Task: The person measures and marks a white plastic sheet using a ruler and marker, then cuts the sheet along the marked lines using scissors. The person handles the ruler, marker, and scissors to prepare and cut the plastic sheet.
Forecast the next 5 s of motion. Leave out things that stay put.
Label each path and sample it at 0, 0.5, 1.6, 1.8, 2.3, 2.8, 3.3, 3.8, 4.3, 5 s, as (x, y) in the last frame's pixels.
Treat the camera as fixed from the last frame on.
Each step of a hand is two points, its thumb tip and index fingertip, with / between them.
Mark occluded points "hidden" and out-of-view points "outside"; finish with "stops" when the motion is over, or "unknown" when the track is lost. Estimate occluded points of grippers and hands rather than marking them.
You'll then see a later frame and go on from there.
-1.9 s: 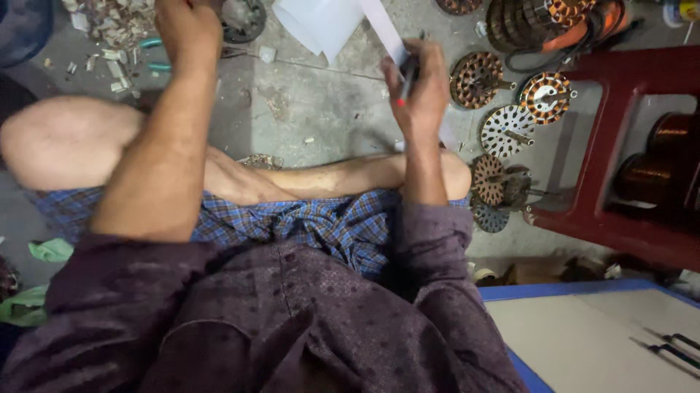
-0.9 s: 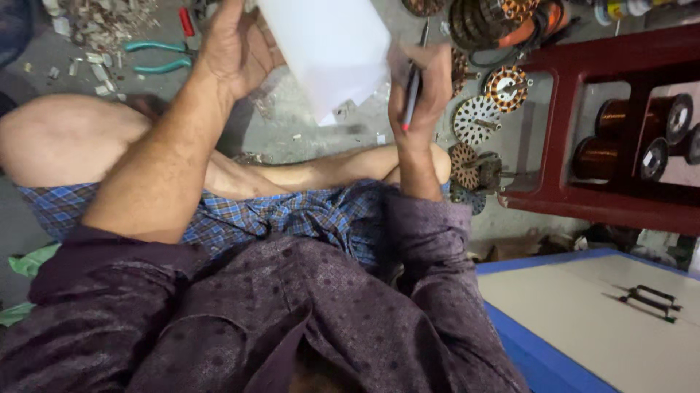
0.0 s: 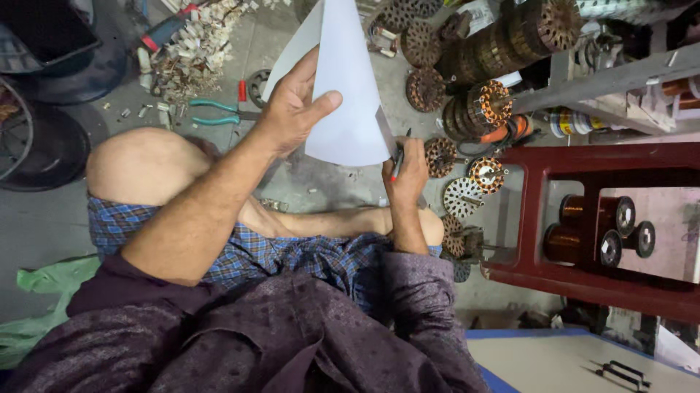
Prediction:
white plastic sheet: (341, 93) (372, 105) (352, 129) stops
steel ruler: (387, 133) (438, 142) (377, 103) (372, 101) (369, 91) (369, 90) stops
black marker with red end: (399, 158) (435, 176) (374, 102) (372, 101) (372, 96) stops
left hand: (339, 98)/(338, 44) (346, 101)/(343, 55) (326, 116)/(337, 95) (337, 108)/(342, 86) (337, 111)/(337, 82) (339, 109)/(332, 75) stops
right hand: (392, 158)/(397, 141) (442, 158)/(448, 146) (361, 103)/(364, 87) (359, 101)/(360, 85) (359, 96)/(361, 80) (360, 90)/(360, 78) stops

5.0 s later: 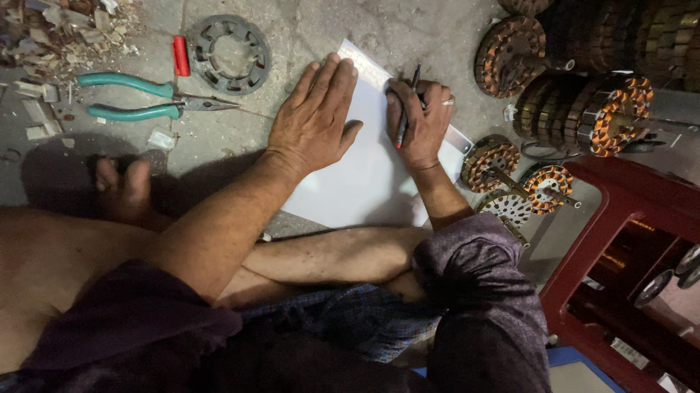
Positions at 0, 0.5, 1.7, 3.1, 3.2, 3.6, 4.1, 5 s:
black marker with red end: (407, 107) (406, 107) (406, 107) (417, 81) (413, 68) (405, 58) stops
right hand: (391, 95)/(394, 81) (391, 95)/(393, 81) (389, 95)/(392, 81) (389, 75)/(391, 48) (380, 63)/(380, 44) (374, 55)/(378, 50) stops

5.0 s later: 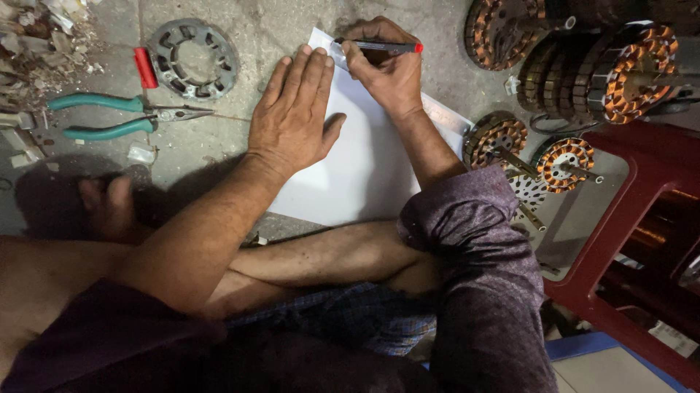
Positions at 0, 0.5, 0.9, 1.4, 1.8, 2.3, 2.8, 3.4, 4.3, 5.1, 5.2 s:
white plastic sheet: (358, 138) (358, 138) (358, 138) (384, 132) (380, 144) stops
steel ruler: (389, 83) (393, 84) (401, 92) (377, 147) (382, 132) (348, 193) stops
black marker with red end: (380, 45) (393, 44) (400, 116) (377, 157) (392, 142) (358, 196) stops
left hand: (342, 117)/(324, 60) (343, 117)/(328, 61) (347, 110)/(334, 52) (344, 78)/(339, 48) (317, 238)/(310, 194) (308, 232)/(303, 187) (297, 217)/(291, 177) (279, 226)/(285, 183) (283, 225)/(283, 184) (280, 227)/(285, 183) (277, 229)/(284, 184)
right hand: (346, 44)/(350, 41) (357, 41)/(360, 34) (397, 114)/(386, 91) (381, 154)/(367, 143) (386, 139)/(379, 123) (353, 190)/(343, 185) (353, 204)/(337, 197) (351, 199)/(338, 189) stops

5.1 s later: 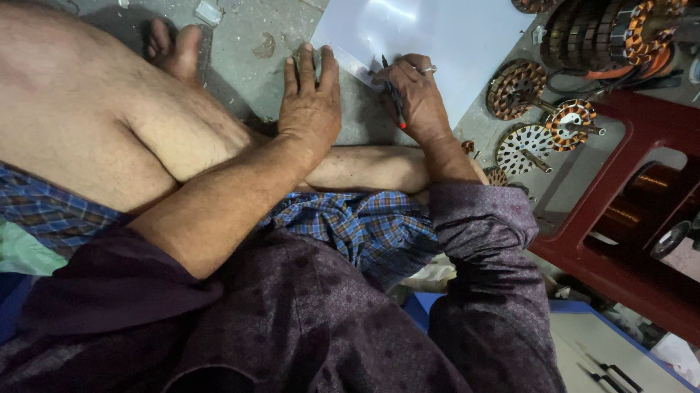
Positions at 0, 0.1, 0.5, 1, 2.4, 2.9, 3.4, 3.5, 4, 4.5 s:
white plastic sheet: (424, 39) (424, 39) (424, 39) (424, 39) (424, 39) (424, 39) (424, 39) (437, 38) (458, 26) (475, 30)
steel ruler: (383, 87) (382, 88) (383, 87) (351, 65) (346, 60) (345, 62) (385, 82) (382, 85) (448, 54) (405, 7)
black marker with red end: (393, 93) (393, 93) (393, 92) (377, 42) (372, 44) (372, 46) (403, 84) (398, 92) (457, 82) (427, 1)
left hand: (314, 113)/(326, 66) (310, 115)/(326, 67) (319, 106)/(327, 63) (330, 98)/(329, 57) (319, 109)/(327, 66) (324, 106)/(328, 62) (338, 90)/(337, 64) (347, 71)/(347, 62) (353, 26)/(369, 5) (375, 53)/outside
right hand: (384, 93)/(379, 80) (384, 91)/(378, 79) (386, 94)/(380, 79) (348, 41)/(347, 29) (345, 47)/(347, 35) (343, 49)/(346, 37) (396, 86)/(395, 66) (398, 93)/(394, 72) (455, 83)/(458, 66) (413, 3)/outside

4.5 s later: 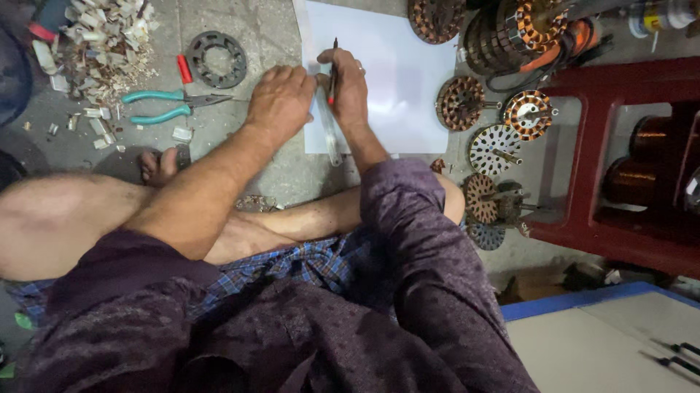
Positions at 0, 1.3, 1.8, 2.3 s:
white plastic sheet: (377, 79) (378, 133) stops
steel ruler: (318, 82) (306, 122) (310, 128) (311, 122)
black marker with red end: (332, 72) (315, 201) (317, 198) (317, 195)
left hand: (310, 121)/(312, 78) (307, 133)/(286, 110) unknown
right hand: (324, 77)/(326, 59) (316, 196)/(313, 186) stops

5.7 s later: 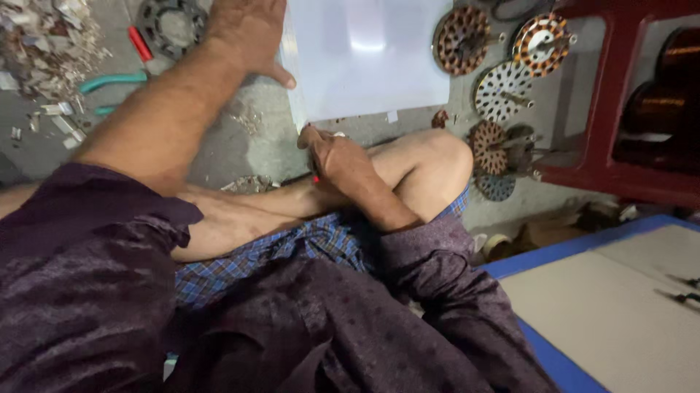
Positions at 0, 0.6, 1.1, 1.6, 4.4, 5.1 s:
steel ruler: (291, 55) (282, 35) (282, 32) (282, 34) hidden (275, 42)
black marker with red end: (313, 156) outside outside outside (313, 74) hidden
right hand: (315, 157)/(307, 142) outside outside outside (302, 91)/(304, 88) unknown

